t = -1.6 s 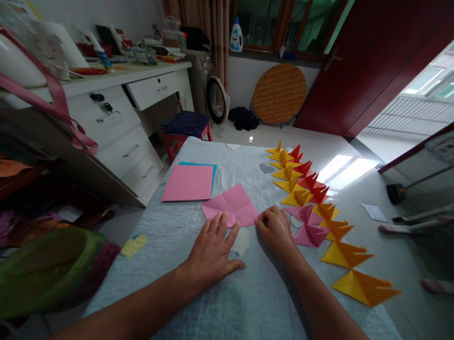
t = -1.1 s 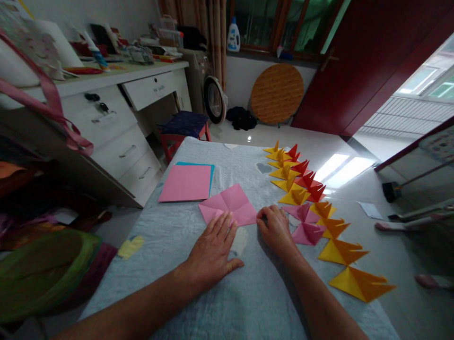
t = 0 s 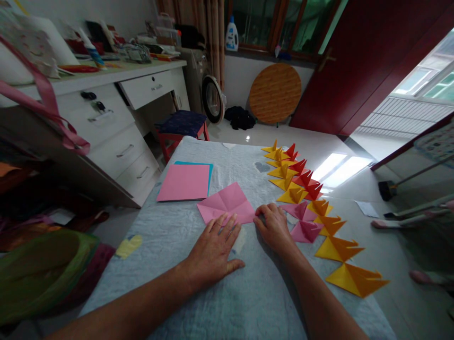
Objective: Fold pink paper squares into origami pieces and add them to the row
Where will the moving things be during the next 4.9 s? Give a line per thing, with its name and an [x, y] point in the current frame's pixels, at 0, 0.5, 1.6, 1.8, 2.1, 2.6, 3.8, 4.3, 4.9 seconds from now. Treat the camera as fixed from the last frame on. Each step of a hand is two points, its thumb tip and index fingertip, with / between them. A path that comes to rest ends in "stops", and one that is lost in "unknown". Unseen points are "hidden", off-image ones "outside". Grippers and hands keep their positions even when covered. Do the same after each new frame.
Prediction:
left hand: [242, 264]/[241, 226] [244, 263]/[240, 226] [225, 265]/[218, 231] [221, 263]/[213, 232] [221, 263]/[213, 231] [218, 242]/[214, 229] [225, 221]/[232, 213] [227, 227]/[241, 222] [227, 227]/[239, 223]
right hand: [257, 218]/[256, 216] [260, 217]/[254, 215] [225, 244]/[221, 228] [224, 252]/[223, 228] [246, 242]/[245, 230] [255, 216]/[255, 205] [251, 215]/[248, 203] [252, 210]/[251, 205] [251, 214]/[246, 204]

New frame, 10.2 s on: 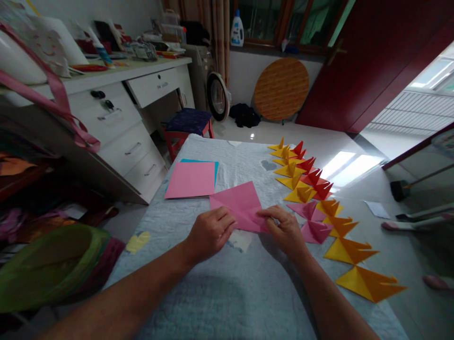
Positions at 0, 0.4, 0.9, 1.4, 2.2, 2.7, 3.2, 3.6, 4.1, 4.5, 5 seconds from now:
creased pink origami paper: [240, 206] [257, 197] [243, 195] [245, 213] stops
left hand: [234, 223]/[233, 227] [244, 239]/[246, 234] [237, 215]/[232, 203] [226, 220]/[230, 207] [228, 226]/[226, 232] [233, 227]/[226, 234] [227, 225]/[223, 231] [225, 224]/[221, 229] [221, 228]/[219, 231] [215, 234]/[217, 231] [225, 229]/[219, 228]
right hand: [269, 219]/[257, 216] [281, 214]/[272, 204] [256, 229]/[248, 212] [255, 230]/[246, 230] [259, 219]/[260, 222] [257, 215]/[260, 222] [259, 212]/[260, 219] stops

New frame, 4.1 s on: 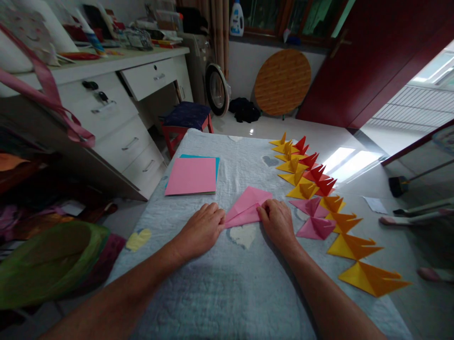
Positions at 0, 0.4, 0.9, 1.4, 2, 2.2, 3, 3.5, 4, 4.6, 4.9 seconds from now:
left hand: [223, 225]/[221, 228] [217, 231]/[220, 228] [227, 226]/[222, 225] [224, 225]/[224, 225] [221, 224]/[241, 216] [219, 228]/[241, 219] [231, 225]/[247, 217] [239, 229]/[250, 219] [236, 249]/[241, 221] [215, 249]/[221, 229] [220, 231]/[224, 218]
right hand: [261, 207]/[263, 214] [261, 208]/[263, 214] [260, 207]/[262, 214] [261, 206]/[262, 213] [261, 207]/[263, 212] [261, 207]/[263, 212] [263, 206]/[263, 210] [229, 246]/[234, 210] [233, 241]/[239, 209] [230, 249]/[228, 218] [229, 247]/[233, 214]

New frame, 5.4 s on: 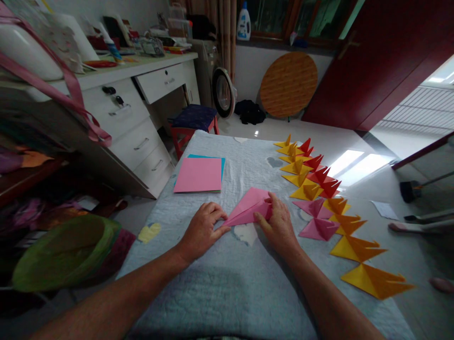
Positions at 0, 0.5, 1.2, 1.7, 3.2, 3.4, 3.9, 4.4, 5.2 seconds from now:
left hand: [230, 227]/[228, 222] [227, 224]/[227, 224] [227, 228]/[226, 225] [228, 223]/[227, 225] [227, 222]/[226, 224] [228, 224]/[226, 224] [227, 222]/[226, 224] [227, 222]/[228, 222] [239, 269]/[242, 227]
right hand: [258, 212]/[265, 194] [261, 211]/[263, 216] [261, 209]/[262, 215] stops

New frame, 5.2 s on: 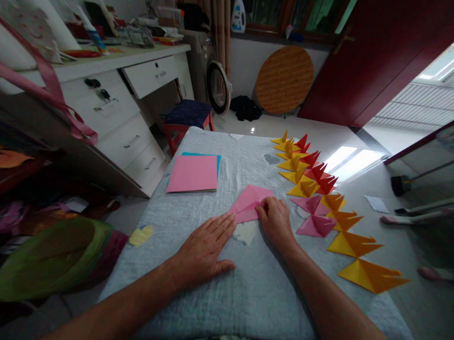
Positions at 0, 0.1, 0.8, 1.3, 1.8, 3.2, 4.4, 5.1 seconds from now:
left hand: [237, 270]/[239, 226] [236, 270]/[239, 226] [235, 266]/[236, 226] [234, 265]/[234, 225] [225, 261]/[229, 227] [230, 268]/[229, 228] stops
right hand: [261, 206]/[261, 210] [262, 205]/[262, 209] [263, 206]/[261, 208] [235, 250]/[236, 226] [267, 238]/[267, 219] [255, 194]/[255, 200] [256, 195]/[255, 195] [219, 249]/[225, 213]

